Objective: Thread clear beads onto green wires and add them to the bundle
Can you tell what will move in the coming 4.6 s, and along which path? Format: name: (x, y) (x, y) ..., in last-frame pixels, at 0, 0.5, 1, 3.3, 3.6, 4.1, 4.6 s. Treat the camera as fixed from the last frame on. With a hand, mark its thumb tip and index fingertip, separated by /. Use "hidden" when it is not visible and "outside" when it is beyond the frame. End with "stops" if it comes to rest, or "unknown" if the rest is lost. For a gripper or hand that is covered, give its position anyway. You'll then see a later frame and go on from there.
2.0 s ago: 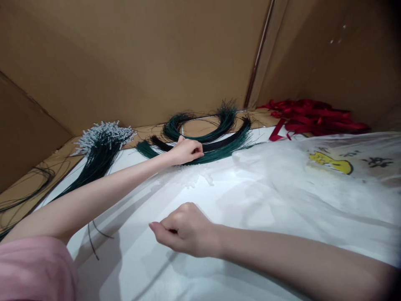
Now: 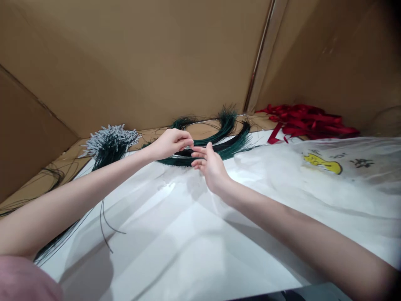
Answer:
thin green wire strands: hidden (179, 138) (174, 125) (264, 48) (264, 48) (264, 56) (275, 50)
left hand: (193, 142)/(189, 149) (155, 152)/(155, 161) (136, 145)/(135, 154) (143, 141)/(143, 138) (135, 142)/(139, 142) (166, 165)/(162, 162) (178, 151)/(172, 151)
right hand: (207, 143)/(194, 148) (214, 104)/(204, 112) (238, 49)/(218, 84) unknown

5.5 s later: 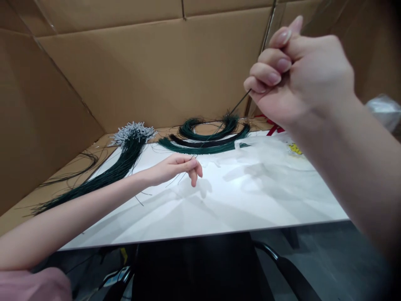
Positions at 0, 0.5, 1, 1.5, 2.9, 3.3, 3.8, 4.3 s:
thin green wire strands: (237, 105) (247, 122) (221, 176) (214, 190) (200, 191) (194, 195) (189, 196) (191, 200)
left hand: (200, 162)/(200, 178) (180, 233)/(196, 240) (202, 203)/(203, 204) (197, 175)/(198, 173) (184, 166)/(184, 171) (184, 169)/(183, 174) (190, 174)/(189, 178) (188, 178)/(187, 181)
right hand: (274, 26)/(284, 41) (275, 52)/(286, 55) (209, 165)/(217, 184) (202, 180)/(208, 196) (189, 183)/(193, 191) (188, 198)/(198, 205) (184, 179)/(190, 192) (184, 197)/(195, 204)

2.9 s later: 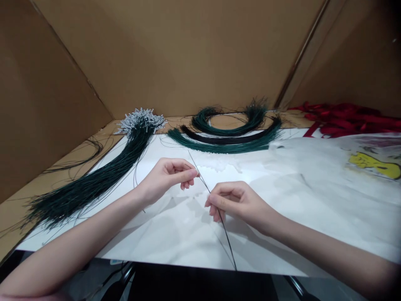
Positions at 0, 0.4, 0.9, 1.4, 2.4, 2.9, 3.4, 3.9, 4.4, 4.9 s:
thin green wire strands: (219, 211) (211, 215) (203, 214) (206, 222) (239, 213) (242, 215) (241, 213) stops
left hand: (198, 172)/(198, 178) (199, 176)/(196, 181) (205, 183)/(203, 188) (203, 189)/(200, 191) (209, 193)/(207, 197) (207, 199)/(208, 187) (209, 197)/(209, 180) (207, 193)/(208, 176) stops
right hand: (205, 199)/(209, 208) (203, 221)/(215, 231) (198, 192)/(204, 207) (197, 218)/(211, 228) (209, 196)/(216, 210) (211, 198)/(217, 206) (212, 197)/(215, 205) (214, 194)/(218, 203) stops

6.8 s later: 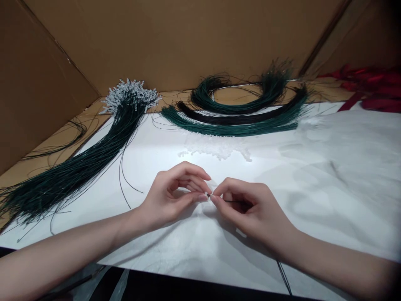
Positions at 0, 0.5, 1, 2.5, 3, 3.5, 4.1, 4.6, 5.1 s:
small clear bead: hidden hidden hidden (190, 154) (191, 151) (205, 191) stops
left hand: (210, 197)/(208, 180) (211, 198)/(209, 179) (211, 199)/(212, 181) (188, 153)/(188, 152) (189, 151)/(189, 152) (206, 195)/(206, 179) (206, 195)/(205, 179) (207, 194)/(205, 180) (208, 194)/(207, 183)
right hand: (214, 200)/(216, 209) (215, 200)/(217, 209) (215, 199)/(220, 210) (212, 203)/(209, 213) (212, 202)/(213, 213) (215, 191)/(215, 200) stops

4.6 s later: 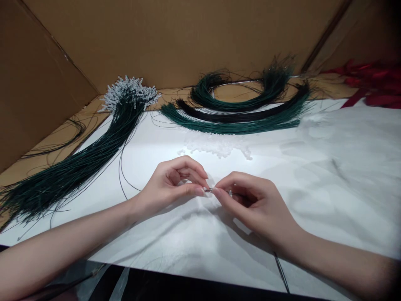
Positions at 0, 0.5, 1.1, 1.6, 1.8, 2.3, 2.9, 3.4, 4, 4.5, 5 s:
small clear bead: (206, 189) (206, 189) (207, 190) (206, 193) (207, 193) (208, 195) (208, 196) (209, 194) (206, 191) (207, 191) (218, 193)
left hand: (206, 193)/(205, 179) (207, 193)/(206, 182) (207, 192)/(208, 183) (207, 196)/(208, 183) (206, 194)/(207, 182) (208, 197)/(209, 184) (209, 199)/(211, 188) (207, 198)/(211, 188) (206, 193)/(213, 184) (204, 193)/(210, 182) (204, 195)/(210, 186)

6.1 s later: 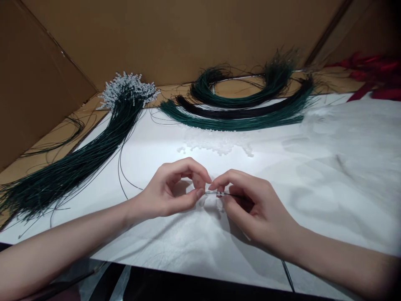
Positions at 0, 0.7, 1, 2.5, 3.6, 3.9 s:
left hand: (204, 193)/(210, 185) (204, 194)/(210, 186) (187, 154)/(191, 146) (208, 187)/(202, 181) (207, 192)/(207, 181) (207, 192)/(206, 181)
right hand: (228, 200)/(213, 195) (215, 195)/(213, 202) (215, 193)/(214, 197) (215, 186)/(216, 194) stops

